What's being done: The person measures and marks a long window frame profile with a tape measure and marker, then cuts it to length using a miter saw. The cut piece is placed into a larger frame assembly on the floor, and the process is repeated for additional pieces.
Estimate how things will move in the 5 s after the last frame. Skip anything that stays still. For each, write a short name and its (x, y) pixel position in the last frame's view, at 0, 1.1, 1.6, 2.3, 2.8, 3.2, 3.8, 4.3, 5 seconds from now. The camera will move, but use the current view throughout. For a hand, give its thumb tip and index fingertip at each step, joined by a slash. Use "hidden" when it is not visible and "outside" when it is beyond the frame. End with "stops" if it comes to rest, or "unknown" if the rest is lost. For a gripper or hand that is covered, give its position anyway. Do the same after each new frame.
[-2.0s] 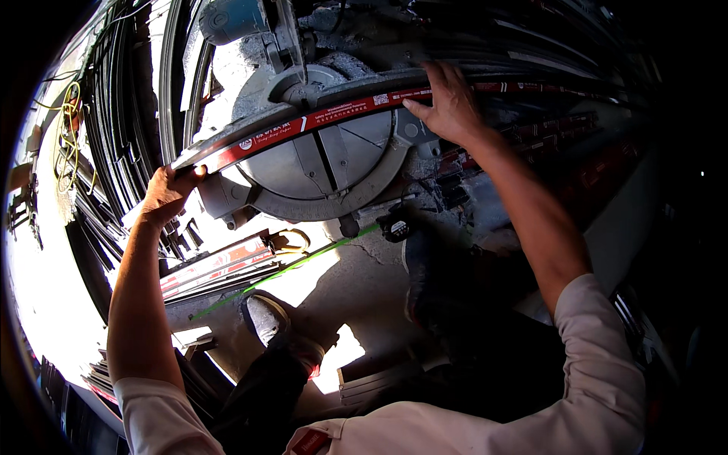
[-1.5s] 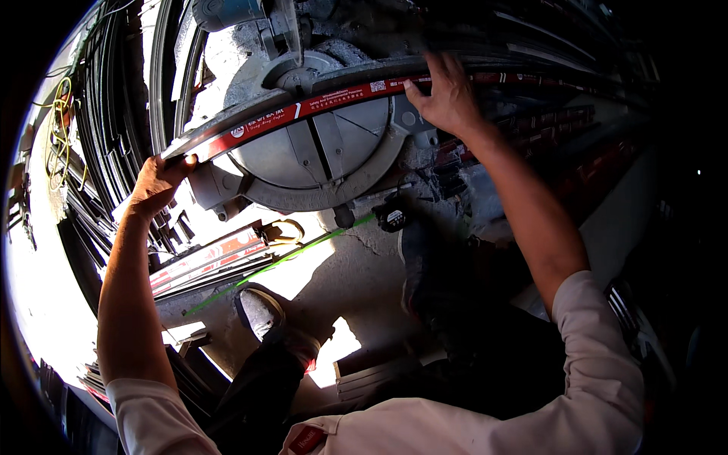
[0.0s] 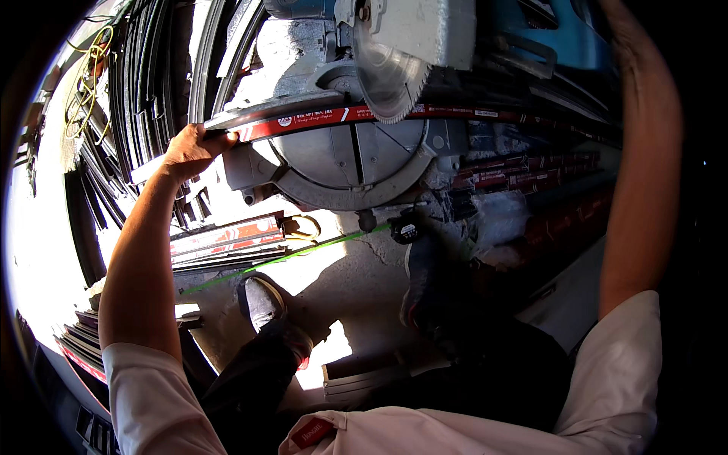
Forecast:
long black profile with red film: (438, 110) (333, 115) (334, 116) (333, 116) (334, 116) (335, 116) (334, 116) (334, 116) (550, 118)
miter saw head with blue handle: hidden (419, 126) (415, 125) (416, 124) (418, 124) (423, 119) (419, 121) (420, 123) (400, 93)
left hand: (236, 138)/(215, 153) (233, 138)/(211, 154) (232, 138)/(208, 154) (233, 138)/(208, 152) (233, 138)/(209, 155) (234, 139)/(209, 153) (234, 138)/(213, 154) (233, 141)/(212, 156) (218, 144)/(212, 146)

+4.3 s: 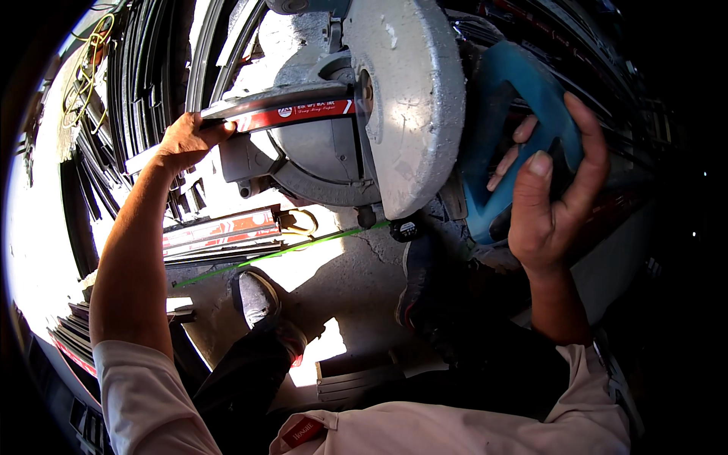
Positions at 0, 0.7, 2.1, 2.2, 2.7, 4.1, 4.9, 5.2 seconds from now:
long black profile with red film: (341, 107) (550, 121) (531, 121) (530, 120) (528, 119) (525, 138) stops
miter saw head with blue handle: (438, 116) (417, 85) (403, 96) (402, 96) (405, 102) (438, 9) outside outside
short black strip with red film: hidden hidden hidden hidden hidden (233, 163) (188, 300) (226, 378)
short black strip with red film: hidden hidden hidden hidden hidden (233, 155) (185, 292) (222, 374)
left hand: (235, 128)/(212, 143) (219, 131)/(213, 133) (217, 128)/(209, 139) (218, 128)/(209, 139) (215, 126)/(205, 140) (195, 175)/(181, 192) (162, 322)/(147, 309) (217, 369)/(187, 339)
right hand: (530, 153)/(567, 95) (504, 155)/(546, 95) (473, 186)/(521, 139) (474, 187)/(521, 139) (472, 190)/(522, 149) unknown

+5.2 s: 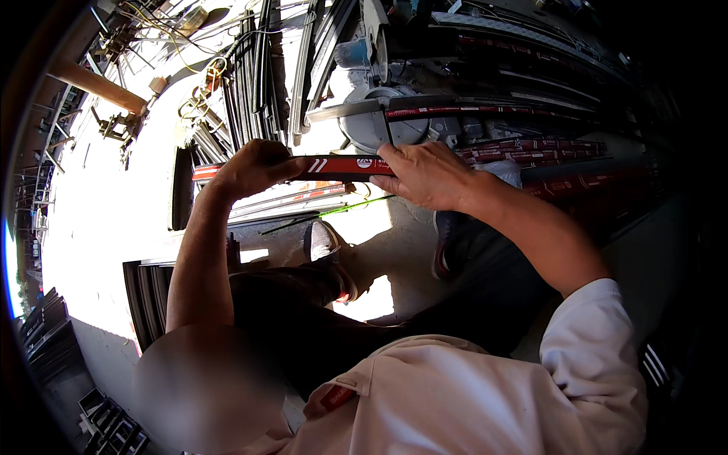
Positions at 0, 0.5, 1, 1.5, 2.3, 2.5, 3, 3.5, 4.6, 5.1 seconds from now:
short black strip with red film: (307, 172) (295, 147) (274, 180) (256, 188) (266, 192) (273, 191) (269, 188) (270, 194) (172, 275) (167, 261)
short black strip with red film: (307, 166) (296, 142) (276, 171) (243, 158) (258, 162) (260, 177) (257, 171) (254, 168) (277, 175) (275, 183)
left hand: (305, 166)/(288, 173) (296, 154)/(300, 173) (287, 179)/(305, 179) (265, 190)/(273, 183) (277, 191)/(282, 186) (285, 193)/(281, 183) (270, 191)/(246, 168) (253, 188)/(249, 185) (162, 265)/(167, 268) (174, 261)/(168, 262)
right hand: (376, 181)/(394, 162) (350, 164)/(365, 195) (323, 192)/(345, 198) (295, 193)/(308, 194) (300, 205)/(308, 201) (306, 216)/(316, 199) (314, 207)/(326, 186) (315, 201)/(325, 193) (327, 202)/(334, 194) (326, 207)/(334, 201)

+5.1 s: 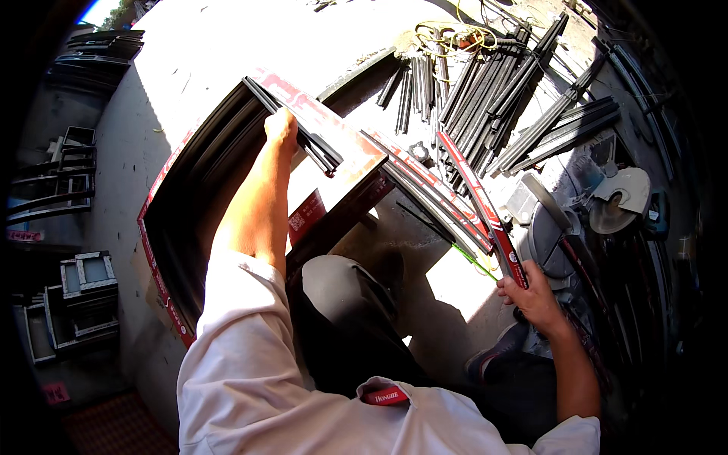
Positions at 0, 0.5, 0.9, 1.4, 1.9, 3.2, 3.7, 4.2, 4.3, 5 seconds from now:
short black strip with red film: (291, 124) (282, 126) (295, 127) (294, 122) (294, 122) (296, 122) (295, 122) (292, 121) (287, 125) (238, 118)
left hand: (299, 132)/(291, 125) (284, 122)/(282, 123) (288, 114)/(294, 123) (287, 101)/(289, 117) (281, 102)/(289, 119) (290, 111)/(304, 125) (292, 113)/(304, 125) (286, 114)/(298, 130) (284, 122)/(294, 139) (245, 110)/(250, 129)
right hand: (507, 279)/(510, 277) (499, 283)/(502, 279) (504, 287)/(509, 284) (503, 288)/(509, 288) (502, 290)/(508, 290) (503, 294)/(508, 288) (503, 294)/(512, 294) (506, 296)/(514, 294) (506, 296)/(516, 293) (503, 295)/(513, 284)

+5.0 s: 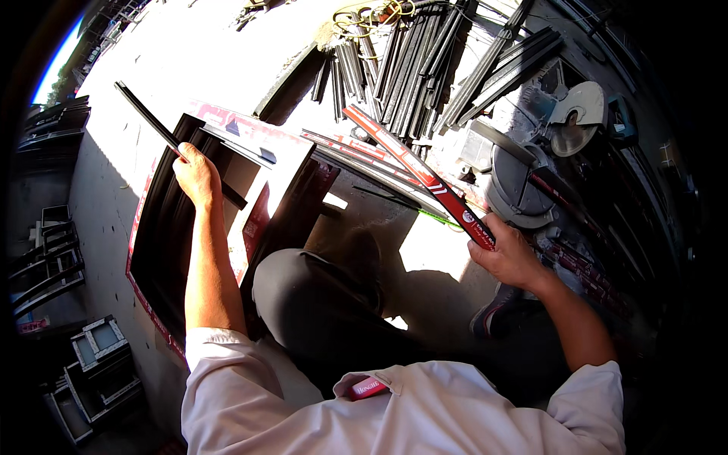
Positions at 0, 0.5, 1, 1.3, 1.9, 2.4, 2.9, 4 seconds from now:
short black strip with red film: (182, 151) (147, 266) (170, 322) (173, 324) (174, 331) (171, 333) stops
short black strip with red film: (427, 176) (419, 138) (217, 156) (149, 258) (166, 313) (172, 310) (175, 318) (178, 323)
left hand: (185, 142)/(196, 158) (158, 266)/(161, 280) (182, 321)/(187, 332) (184, 324)/(190, 335) (185, 333)/(196, 340) (184, 332)/(192, 337) stops
right hand: (472, 245)/(482, 231) (474, 212)/(475, 214) (280, 171)/(293, 187) (166, 261)/(180, 267) (187, 326)/(209, 330) (190, 325)/(212, 322) (193, 337)/(215, 333) (197, 347)/(213, 343)

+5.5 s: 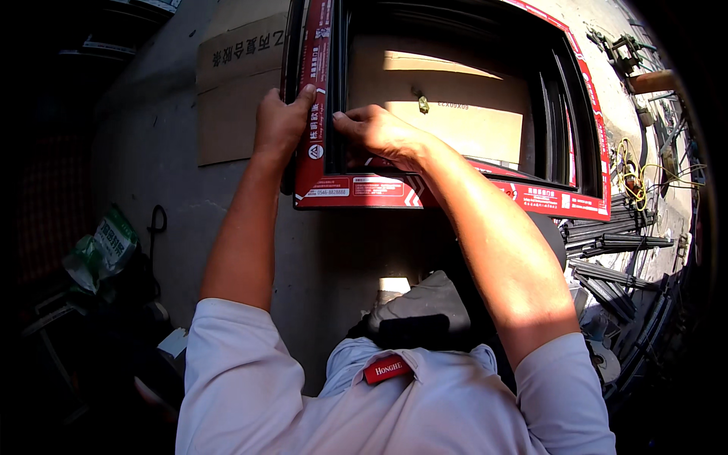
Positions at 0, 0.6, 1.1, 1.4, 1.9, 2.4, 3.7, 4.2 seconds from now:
short black strip with red film: (290, 71) (289, 68) (289, 61) (290, 60) (289, 62) (290, 62) (294, 40) (625, 124)
short black strip with red film: (340, 75) (338, 74) (337, 65) (336, 63) (337, 69) (336, 69) (548, 71) (590, 286)
left hand: (313, 86)/(302, 95) (314, 85)/(303, 96) (311, 88)/(299, 98) (310, 88)/(299, 98) (311, 87)/(299, 98) (310, 87)/(300, 97) (304, 70)/(281, 82) (603, 140)/(580, 113)
right hand: (331, 116)/(335, 139) (324, 114)/(332, 137) (325, 116)/(334, 139) (324, 115)/(331, 141) (323, 115)/(331, 140) (323, 116)/(334, 139) (541, 156)/(533, 149) (551, 319)/(547, 318)

